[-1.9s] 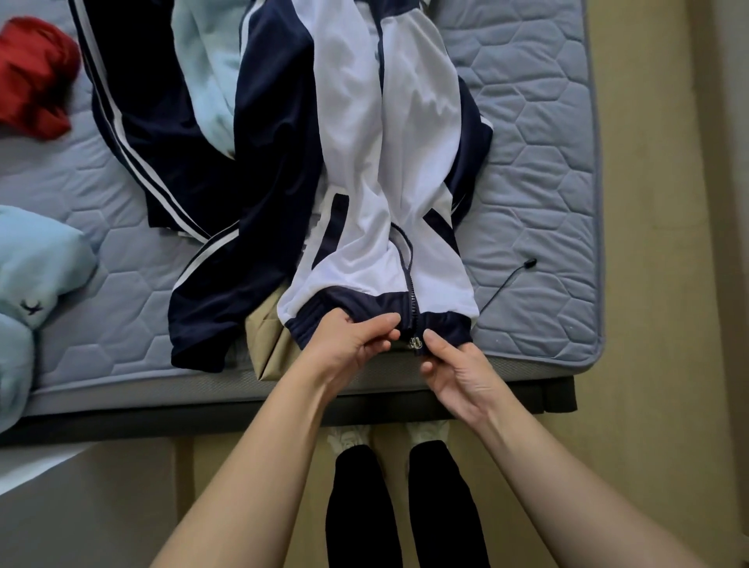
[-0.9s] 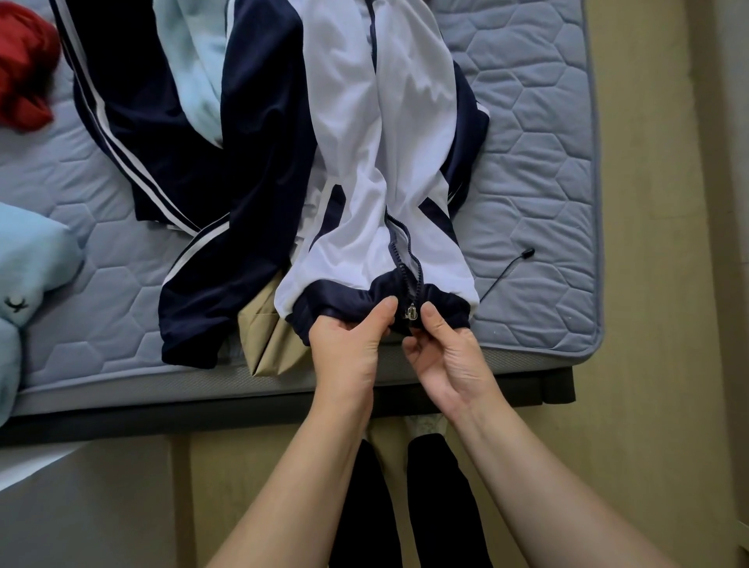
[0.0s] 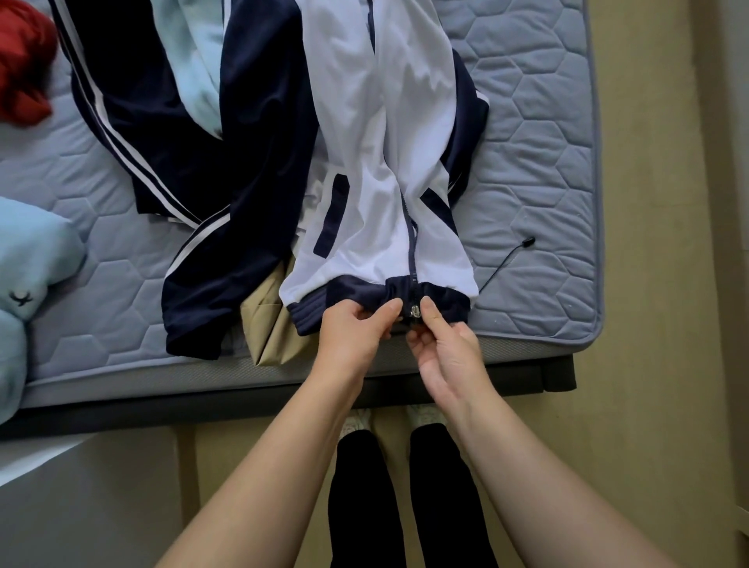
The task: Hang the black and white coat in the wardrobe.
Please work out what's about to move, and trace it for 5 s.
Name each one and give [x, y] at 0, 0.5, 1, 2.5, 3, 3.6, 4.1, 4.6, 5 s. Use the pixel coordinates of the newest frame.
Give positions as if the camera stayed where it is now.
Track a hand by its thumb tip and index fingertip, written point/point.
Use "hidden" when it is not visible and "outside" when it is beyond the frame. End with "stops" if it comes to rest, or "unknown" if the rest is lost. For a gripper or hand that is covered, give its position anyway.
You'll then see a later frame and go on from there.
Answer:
black and white zip jacket: [351, 146] [353, 153] [353, 156] [357, 157] [357, 158] [357, 157] [354, 153] [341, 123] [353, 136]
left hand: [398, 300]/[394, 314] [400, 304]/[397, 323] [406, 300]/[404, 314] [405, 290]/[388, 321] [407, 296]/[386, 326] [401, 317]/[372, 340] [362, 339]/[334, 361] [395, 272]/[379, 264] [354, 259]/[344, 255]
right hand: [418, 301]/[428, 307] [412, 305]/[415, 326] [422, 321]/[422, 327] [423, 313]/[434, 329] [424, 310]/[434, 325] [416, 322]/[408, 349] [437, 254]/[439, 267] [411, 224]/[413, 242] [451, 107]/[457, 117]

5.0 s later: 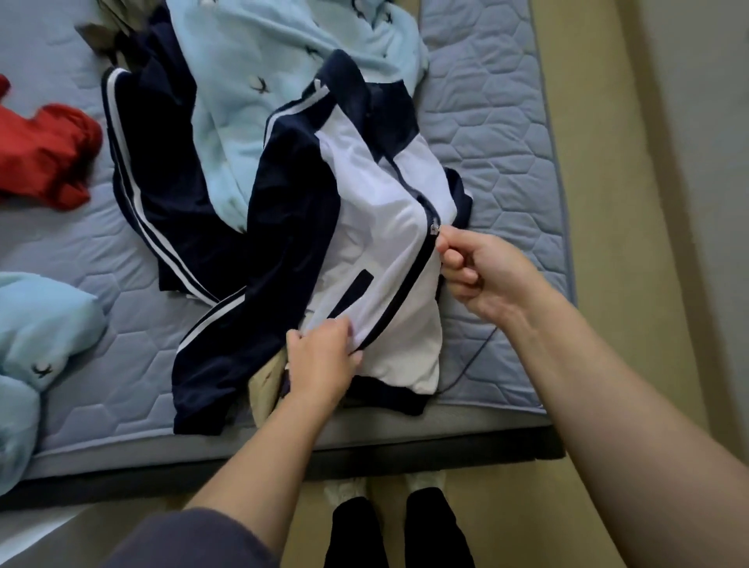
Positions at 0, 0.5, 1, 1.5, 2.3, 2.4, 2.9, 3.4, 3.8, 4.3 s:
black and white zip jacket: [357, 246] [366, 272] [382, 286] [399, 287] [331, 342] [330, 347] [341, 368] [259, 455] hidden hidden
left hand: [355, 341]/[346, 339] [311, 338]/[319, 346] [413, 167]/[399, 174] [406, 209]/[412, 184] [269, 276]/[268, 190] [281, 300]/[343, 201] [356, 275]/[360, 275] [150, 268]/[252, 277] unknown
right hand: [437, 232]/[441, 246] [471, 183]/[474, 198] [453, 225]/[454, 260] [434, 306]/[440, 344] [364, 367]/[371, 415] [370, 376]/[378, 413] [438, 379]/[434, 412] [332, 334]/[320, 329] unknown

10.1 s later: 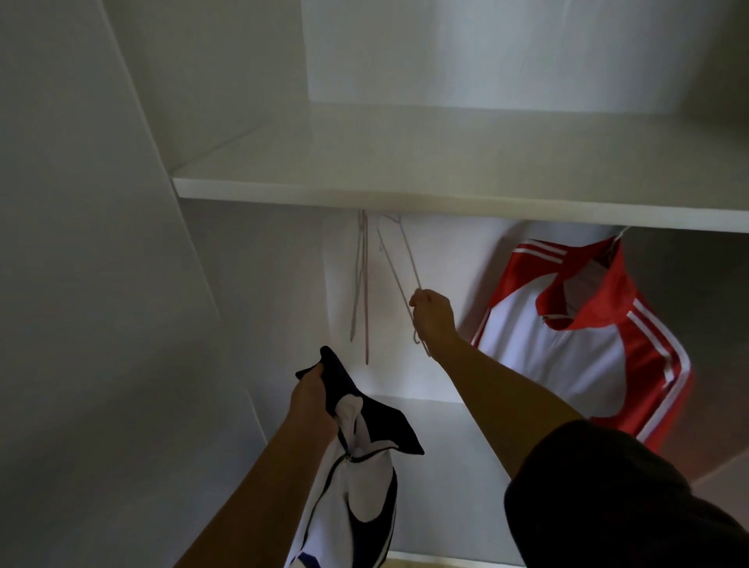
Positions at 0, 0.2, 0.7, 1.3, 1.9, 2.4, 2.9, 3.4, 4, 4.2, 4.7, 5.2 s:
black and white zip jacket: [351, 474] [373, 490] [419, 538] outside outside outside outside outside outside outside outside [536, 457]
white wire hanger: [401, 275] [436, 283] [564, 312] [655, 455] outside outside outside outside outside outside outside [555, 363]
left hand: [314, 401]/[317, 370] [327, 412]/[337, 386] unknown
right hand: [420, 293]/[408, 306] [455, 303]/[443, 314] [579, 310]/[576, 324] [678, 509]/[718, 567] outside outside outside outside outside outside [701, 531]/[692, 559] [538, 345]/[545, 365]

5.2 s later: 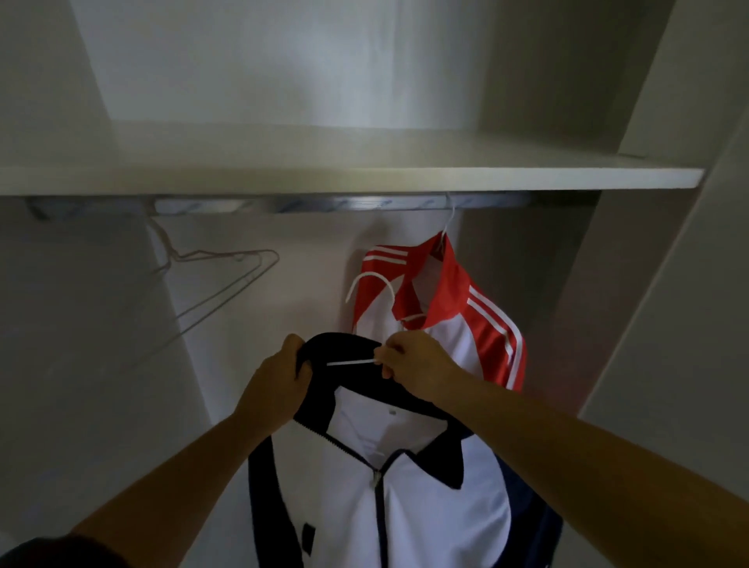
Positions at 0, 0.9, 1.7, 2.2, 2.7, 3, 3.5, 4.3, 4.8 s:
black and white zip jacket: [392, 480] [363, 342] [371, 367] [367, 362] [379, 366] [387, 372] [381, 365] [397, 350] [402, 359]
white wire hanger: [384, 363] [376, 245] [382, 263] stops
left hand: [306, 358]/[304, 363] [317, 237]/[313, 257] [321, 262]/[321, 280] [322, 261]/[319, 278] [366, 386]/[360, 368] [381, 373]/[376, 375] [363, 385]/[357, 386] [404, 274]/[403, 280] [391, 278]/[394, 277]
right hand: [378, 348]/[384, 368] [377, 230]/[373, 243] [374, 349]/[384, 355] [379, 352]/[373, 359] [384, 363]/[382, 367] [392, 347]/[390, 352] [391, 297]/[385, 304] [457, 342]/[446, 344] [445, 357]/[449, 355]

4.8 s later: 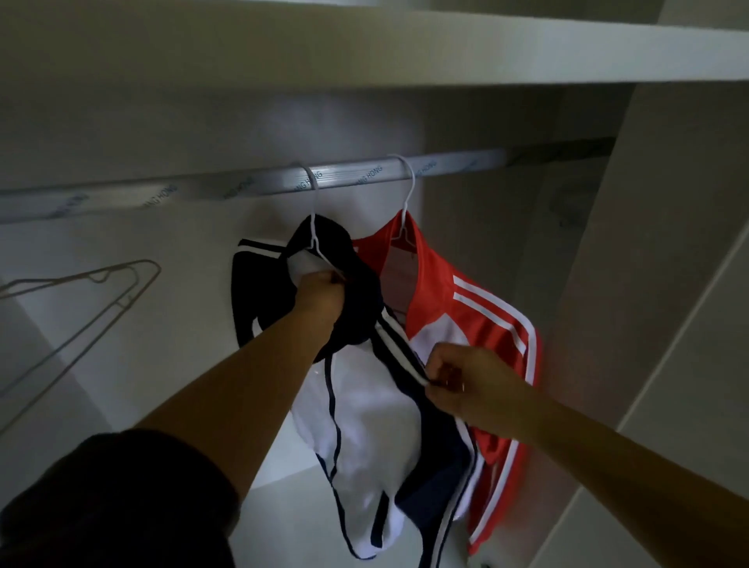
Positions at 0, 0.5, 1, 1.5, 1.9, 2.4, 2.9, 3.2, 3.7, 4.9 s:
black and white zip jacket: [363, 398] [332, 400] [324, 400] [338, 399] [316, 407] [321, 402] [332, 396] [330, 388] [325, 407] hidden
white wire hanger: [321, 258] [315, 254] [309, 238] [309, 238] [309, 238] [309, 238] [309, 238] [309, 238] [309, 238] hidden
left hand: [336, 283]/[341, 280] [337, 288]/[330, 296] [239, 286]/[241, 297] [218, 310]/[204, 298] [189, 314]/[196, 315] [279, 272]/[276, 292] [304, 273]/[286, 265] [262, 243]/[253, 241] [295, 250]/[287, 243] unknown
right hand: [424, 389]/[429, 389] [404, 346]/[404, 356] [359, 293]/[359, 286] [362, 275]/[357, 288] [356, 277]/[349, 290] [364, 294]/[367, 304] [371, 324]/[374, 327] [367, 326]/[371, 330] [382, 346]/[373, 326] unknown

